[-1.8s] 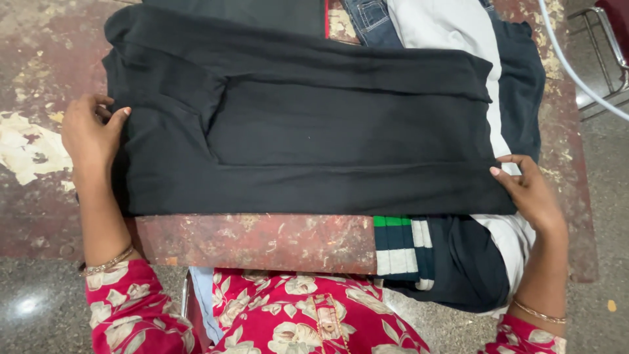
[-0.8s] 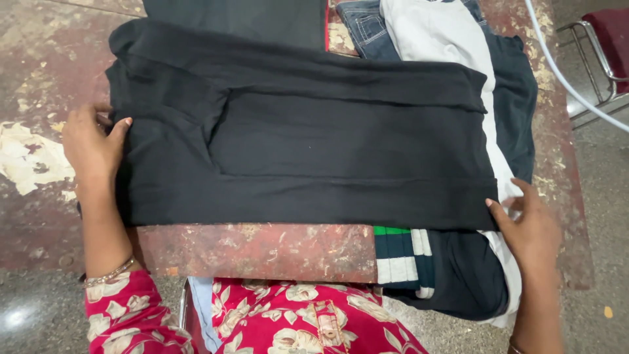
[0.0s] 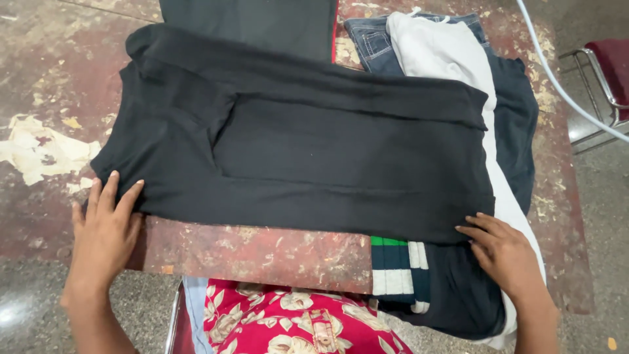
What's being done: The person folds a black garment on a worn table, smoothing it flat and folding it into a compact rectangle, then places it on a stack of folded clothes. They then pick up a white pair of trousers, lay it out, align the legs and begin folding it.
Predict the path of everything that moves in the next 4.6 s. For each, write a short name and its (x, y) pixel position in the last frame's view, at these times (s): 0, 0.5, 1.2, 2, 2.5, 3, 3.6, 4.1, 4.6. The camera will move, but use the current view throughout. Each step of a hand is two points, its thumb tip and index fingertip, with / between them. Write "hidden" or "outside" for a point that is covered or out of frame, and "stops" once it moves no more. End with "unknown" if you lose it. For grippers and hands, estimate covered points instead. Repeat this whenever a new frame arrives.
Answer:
black long-sleeved shirt: (305, 144) (298, 143) (301, 143) (290, 177) (297, 135) (304, 135) (293, 139) (293, 141) (299, 139)
left hand: (136, 215)/(138, 184) (204, 205)/(183, 156) (173, 231)/(152, 188) (69, 248)/(80, 221) (74, 103)/(57, 90) (118, 93)/(99, 79) (199, 118)/(174, 83) (143, 106)/(101, 95) (132, 109)/(116, 98)
right hand: (476, 247)/(463, 228) (420, 220)/(428, 185) (435, 249)/(433, 213) (495, 238)/(490, 225) (505, 119)/(510, 109) (478, 102)/(489, 90) (395, 137)/(417, 101) (463, 123)/(484, 104) (478, 119)/(482, 106)

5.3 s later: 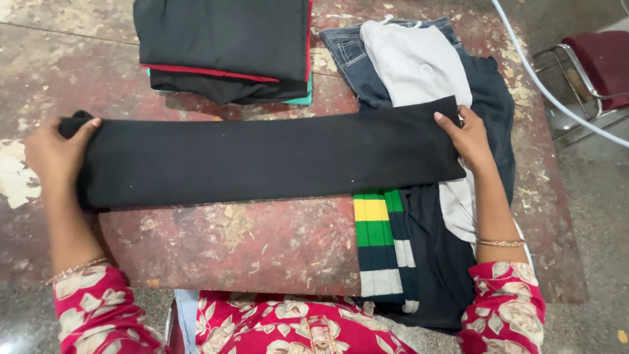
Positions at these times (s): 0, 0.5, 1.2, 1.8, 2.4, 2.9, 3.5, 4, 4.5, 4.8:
left hand: (86, 126)/(61, 125) (109, 128)/(75, 110) (203, 163)/(173, 121) (165, 162)/(140, 129) (280, 188)/(270, 147) (114, 146)/(77, 121) (262, 169)/(247, 126) (366, 165)/(358, 124) (262, 152)/(245, 116) (193, 155)/(168, 122)
right hand: (437, 116)/(441, 113) (440, 113)/(454, 108) (403, 129)/(423, 97) (427, 127)/(448, 102) (364, 164)/(371, 129) (375, 156)/(386, 122) (431, 126)/(462, 103) (430, 124)/(454, 114) (428, 130)/(452, 130) (431, 139)/(442, 140)

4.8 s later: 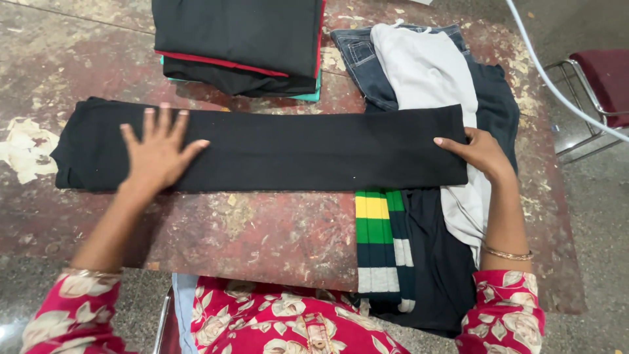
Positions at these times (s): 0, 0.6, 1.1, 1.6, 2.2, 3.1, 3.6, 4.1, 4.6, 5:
black long-sleeved shirt: (263, 151) (265, 150) (259, 152) (213, 147) (210, 148) (220, 150) (223, 151) (223, 152) (242, 154) (241, 157)
left hand: (203, 143)/(180, 109) (193, 125)/(181, 93) (259, 100)/(292, 116) (279, 130)/(282, 106) (269, 147)/(256, 93) (301, 167)/(305, 129) (294, 164)/(291, 121) (295, 162)/(290, 114) (299, 175)/(303, 134) (269, 164)/(267, 124)
right hand: (439, 142)/(449, 145) (448, 136)/(450, 127) (426, 115)/(420, 98) (349, 193)/(341, 153) (348, 186)/(343, 167) (366, 156)/(374, 127) (373, 142)/(376, 132) (363, 150)/(355, 148) (379, 155)/(375, 157) (381, 158)/(378, 163)

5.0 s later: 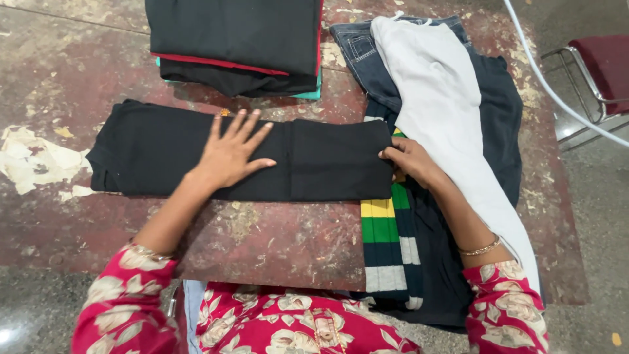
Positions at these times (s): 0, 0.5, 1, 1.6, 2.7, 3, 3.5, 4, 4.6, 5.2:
black long-sleeved shirt: (242, 157) (245, 157) (245, 154) (246, 153) (293, 154) (297, 153) (302, 150) (301, 149) (302, 151) (312, 147)
left hand: (270, 164)/(267, 123) (131, 140)/(86, 129) (131, 147)/(90, 146) (129, 147)/(111, 139) (256, 193)/(263, 169) (289, 197)/(291, 152) (286, 200)/(295, 139) (279, 181)/(282, 146) (277, 174)/(279, 138) (258, 128)/(254, 119)
right hand: (383, 152)/(381, 158) (381, 152)/(376, 153) (381, 150)/(375, 146) (380, 149)/(373, 145) (378, 144)/(378, 148) (384, 137)/(380, 139) (339, 182)/(340, 148) (333, 184)/(328, 165) (333, 185)/(325, 150) (388, 121)/(383, 105)

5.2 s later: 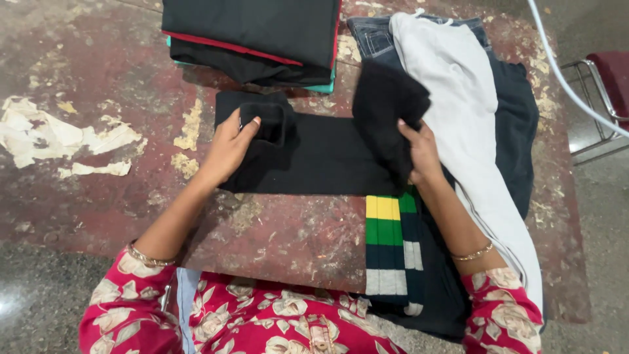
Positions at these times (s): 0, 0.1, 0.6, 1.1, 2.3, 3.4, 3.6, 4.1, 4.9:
black long-sleeved shirt: (316, 148) (320, 146) (324, 149) (321, 152) (318, 149) (299, 151) (298, 151) (299, 153) (298, 157)
left hand: (262, 125)/(258, 114) (279, 133)/(279, 123) (313, 183)/(315, 134) (276, 116)/(295, 105) (242, 88)/(284, 91) (242, 133)/(244, 94) (241, 111)/(237, 82) (288, 169)/(279, 119) (276, 171)/(268, 121)
right hand: (397, 127)/(393, 110) (405, 121)/(397, 108) (413, 120)/(398, 110) (393, 135)/(392, 115) (381, 123)/(377, 114) (353, 170)/(357, 136) (345, 177)/(348, 141) (346, 168)/(359, 130) (333, 207)/(317, 185)

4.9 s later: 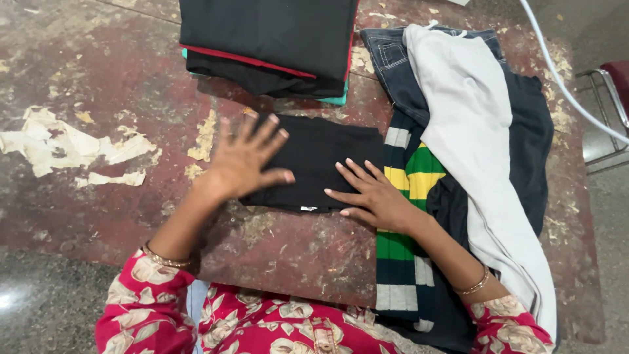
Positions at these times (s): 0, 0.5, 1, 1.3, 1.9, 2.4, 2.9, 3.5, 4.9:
black long-sleeved shirt: (311, 164) (312, 163) (312, 160) (313, 120) (314, 155) (313, 157) (314, 157) (311, 156) (321, 158)
left hand: (288, 178)/(282, 129) (273, 144)/(242, 111) (268, 137)/(261, 106) (249, 129)/(248, 99) (298, 163)/(302, 127) (297, 172)/(292, 119) (292, 169)/(280, 122) (266, 138)/(240, 100) (283, 151)/(289, 112)
right hand: (344, 215)/(328, 193) (374, 167)/(390, 142) (372, 158)/(390, 127) (394, 150)/(395, 133) (351, 189)/(349, 153) (356, 183)/(368, 145) (342, 218)/(333, 179) (371, 171)/(381, 143) (384, 162)/(377, 158)

